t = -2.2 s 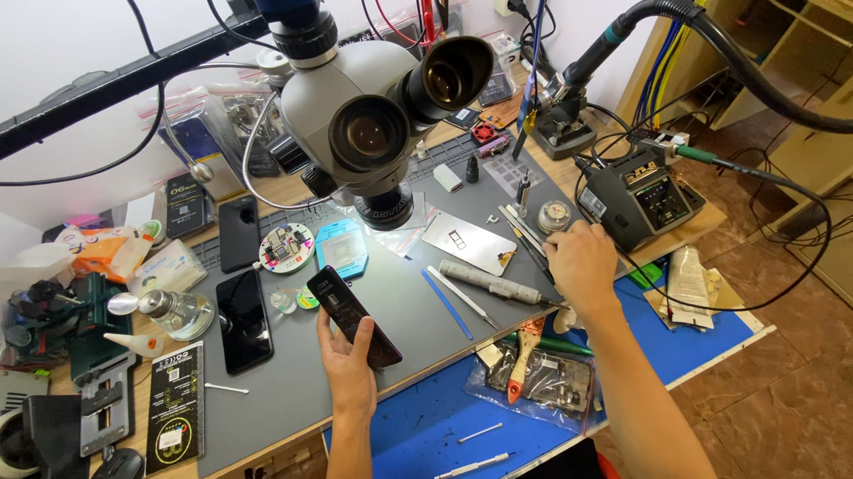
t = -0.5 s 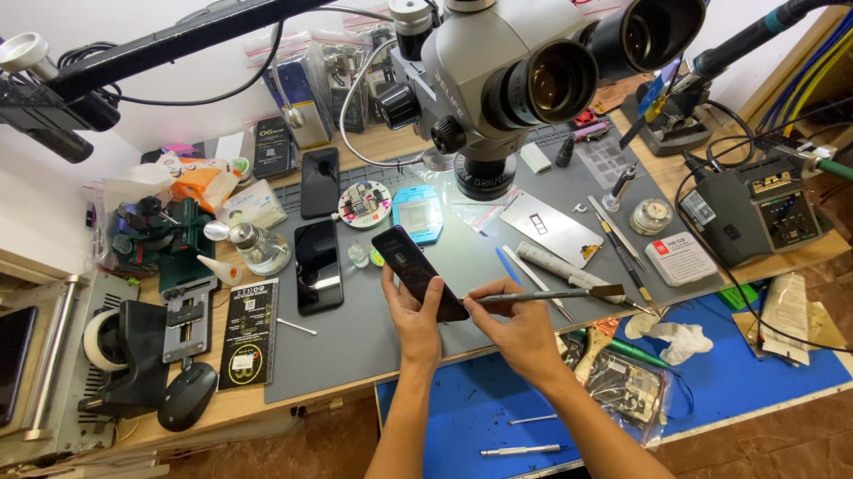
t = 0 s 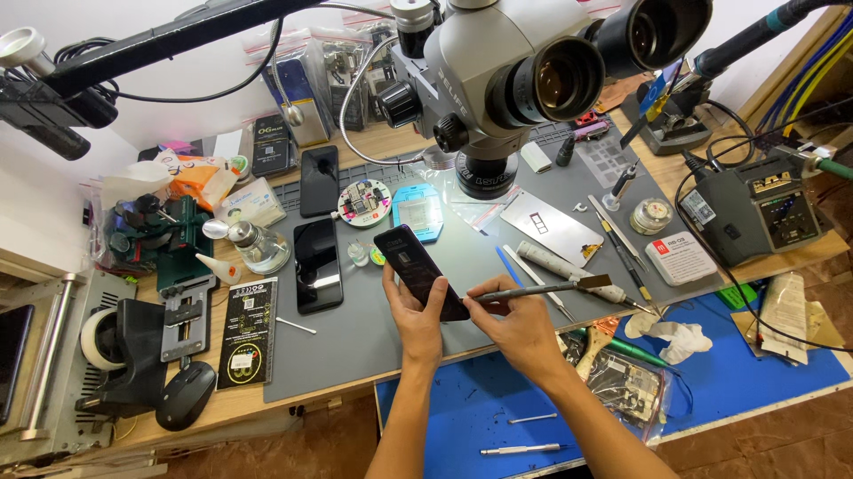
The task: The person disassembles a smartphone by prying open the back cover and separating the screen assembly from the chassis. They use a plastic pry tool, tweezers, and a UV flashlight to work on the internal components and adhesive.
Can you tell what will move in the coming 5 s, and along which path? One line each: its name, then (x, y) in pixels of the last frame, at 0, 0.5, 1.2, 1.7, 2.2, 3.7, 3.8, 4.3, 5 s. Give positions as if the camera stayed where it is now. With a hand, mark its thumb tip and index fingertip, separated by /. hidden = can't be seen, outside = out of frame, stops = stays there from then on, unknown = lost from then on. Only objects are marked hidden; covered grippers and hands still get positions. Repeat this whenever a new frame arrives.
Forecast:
black smartphone: (420, 274) (417, 275) (439, 288) (406, 309) (400, 320) stops
metal pry tool with flat blade: (537, 290) (573, 329) (695, 370) (549, 389) (553, 359) (539, 360) (541, 362) (584, 365) (536, 345)
crumpled white cloth: (680, 341) (680, 341) (688, 336) (507, 325) (504, 301) (496, 299) (496, 300) (495, 293) (497, 327)
left hand: (444, 283)/(394, 259) (435, 283)/(390, 260) (460, 314)/(415, 272) (422, 329)/(378, 288) (483, 312)/(480, 276) (484, 302)/(483, 296) (484, 302)/(482, 298) (484, 302)/(481, 301) (502, 328)/(502, 310)
right hand: (464, 304)/(472, 297) (509, 308)/(505, 302) (675, 341)/(720, 333) (521, 329)/(527, 317) (507, 310)/(509, 301) (509, 326)/(505, 319) (510, 327)/(508, 322) (557, 336)/(550, 312) (515, 332)/(504, 319)

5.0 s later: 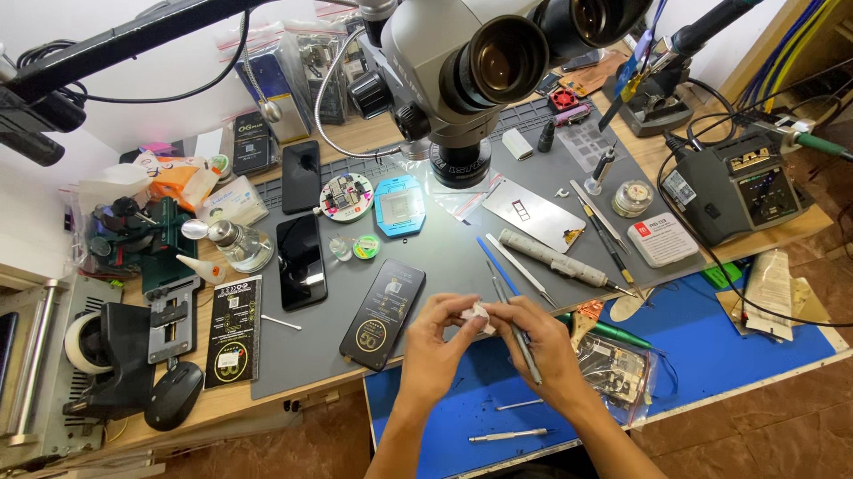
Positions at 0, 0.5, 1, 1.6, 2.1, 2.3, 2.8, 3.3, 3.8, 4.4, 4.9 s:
black smartphone: (382, 314) (382, 314) (391, 299) (404, 272) (409, 272) (408, 272) (409, 271) (411, 271) (403, 276) (399, 276) (396, 275)
metal pry tool with flat blade: (516, 333) (512, 384) (557, 336) (532, 315) (525, 308) (524, 311) (522, 311) (521, 321) (487, 363) (487, 364) (486, 350)
crumpled white cloth: (477, 317) (478, 367) (461, 385) stops
left hand: (481, 318)/(482, 300) (445, 341)/(446, 322) (412, 313)/(367, 281) (396, 262)/(392, 250) (409, 254)/(400, 259) (411, 256)/(400, 258) (412, 255)/(400, 257) (419, 257)/(403, 255) (413, 260)/(394, 263) (414, 267)/(390, 268) (427, 263)/(385, 269)
right hand: (495, 321)/(483, 308) (472, 379)/(469, 355) (528, 328)/(514, 301) (476, 304)/(469, 294) (445, 292)/(448, 281) (445, 292)/(445, 283) (445, 291)/(441, 286) (448, 288)/(443, 285) (440, 306)/(428, 297) (443, 303)/(435, 290) (442, 293)/(432, 287)

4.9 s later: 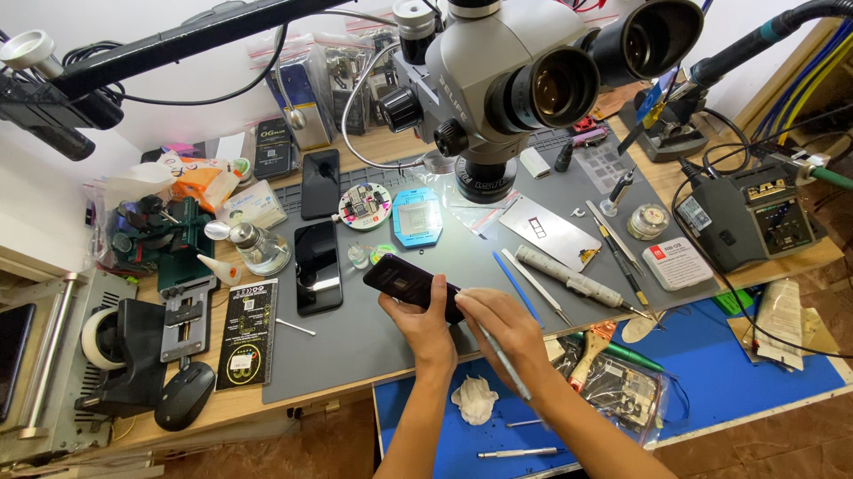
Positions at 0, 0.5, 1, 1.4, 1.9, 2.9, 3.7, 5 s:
black smartphone: (414, 286) (416, 288) (418, 297) (426, 303) (434, 302) (428, 308) (439, 310) (434, 302)
metal pry tool with flat blade: (507, 365) (514, 344) (588, 288) (621, 262) (602, 263) stops
left hand: (446, 275)/(403, 280) (438, 277)/(404, 278) (416, 282)/(408, 279) (425, 289)/(420, 277) (441, 292)/(425, 276) (442, 293)/(400, 254) (465, 301)/(416, 261) (453, 331)/(446, 260)
right hand: (463, 306)/(455, 300) (462, 306)/(453, 299) (548, 288)/(536, 318) (630, 275)/(637, 276) (464, 317)/(453, 315) (455, 302)/(451, 269) (467, 281)/(462, 261) (474, 302)/(463, 290)

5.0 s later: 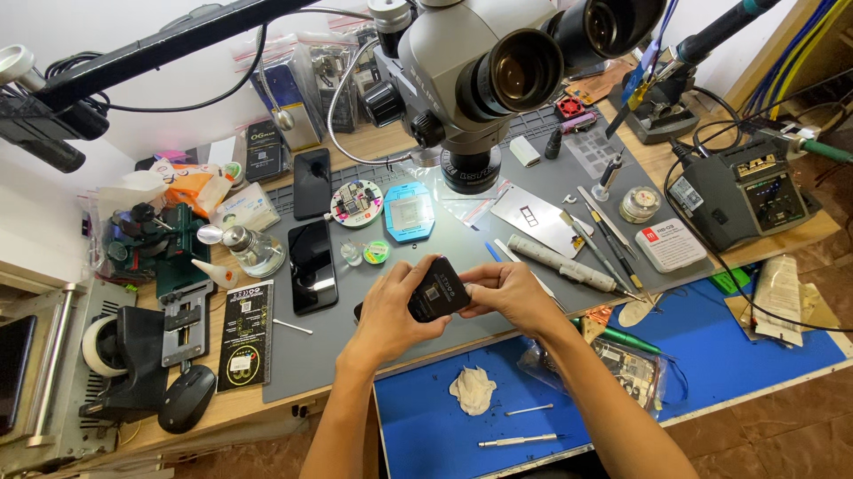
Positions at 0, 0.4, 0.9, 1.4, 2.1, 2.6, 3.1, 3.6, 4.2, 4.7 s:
black smartphone: (426, 295) (430, 295) (427, 286) (422, 291) (433, 307) (456, 272) (423, 275) (424, 279) (429, 294) (430, 299)
left hand: (446, 323)/(436, 254) (450, 323)/(436, 254) (451, 312)/(427, 244) (443, 321)/(425, 253) (449, 340)/(450, 266) (454, 298)/(367, 250) (429, 262)/(398, 251) (433, 271)/(397, 246) (439, 287)/(420, 259) (443, 290)/(418, 262)
right hand: (466, 294)/(455, 283) (466, 286)/(451, 274) (463, 286)/(448, 268) (458, 292)/(445, 276) (462, 279)/(458, 278) (516, 281)/(510, 264) (469, 309)/(467, 300) (462, 315)/(457, 307) (453, 287)/(453, 254) (455, 274)/(449, 253)

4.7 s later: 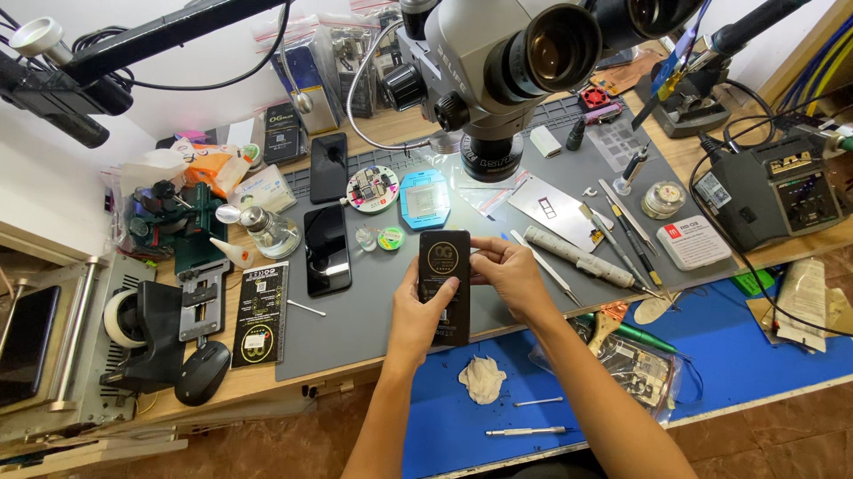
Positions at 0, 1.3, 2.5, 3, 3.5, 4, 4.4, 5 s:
black smartphone: (444, 286) (450, 263) (462, 254) (461, 258) (465, 263) (470, 262) (470, 273) (468, 275)
purple phone back cover: hidden hidden (431, 268) (428, 274) (425, 277) (422, 278) (415, 279) (414, 275)
left hand: (458, 277)/(433, 249) (444, 273)/(424, 244) (438, 270)/(433, 248) (423, 274)/(425, 254) (416, 276)/(425, 257) (408, 278)/(423, 262) (401, 281)/(415, 264) (401, 276)/(412, 259)
right hand: (470, 263)/(464, 241) (454, 295)/(463, 261) (480, 259)/(461, 248) (466, 268)/(459, 257) (478, 272)/(471, 263) (485, 271)/(480, 258) (479, 283)/(477, 260) (467, 287)/(476, 267)

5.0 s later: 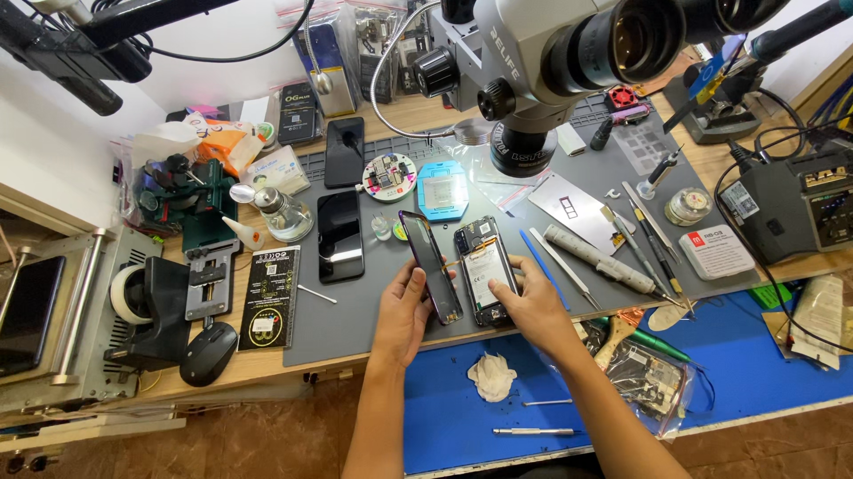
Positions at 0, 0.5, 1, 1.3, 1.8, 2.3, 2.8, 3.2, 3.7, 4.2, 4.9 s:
purple phone back cover: (432, 267) (438, 259) (440, 265) (442, 265) (438, 265) (438, 264) (439, 263) (448, 258) (438, 259) (427, 269) (428, 277)
left hand: (420, 268)/(430, 251) (426, 257)/(435, 246) (424, 267)/(454, 252) (424, 266)/(457, 253) (418, 261)/(456, 249) (419, 262)/(454, 252) (430, 264)/(443, 248) (448, 259)/(445, 247) (438, 255)/(437, 252) (418, 267)/(404, 263) (420, 271)/(387, 260)
right hand: (486, 283)/(494, 263) (498, 283)/(511, 273) (506, 225)/(491, 220) (489, 222)/(474, 222) (488, 222)/(473, 222) (480, 227)/(473, 224) (465, 260)/(464, 260) (469, 270)/(469, 268) (478, 271)/(476, 248) (529, 285)/(525, 271) (691, 185)/(704, 170)

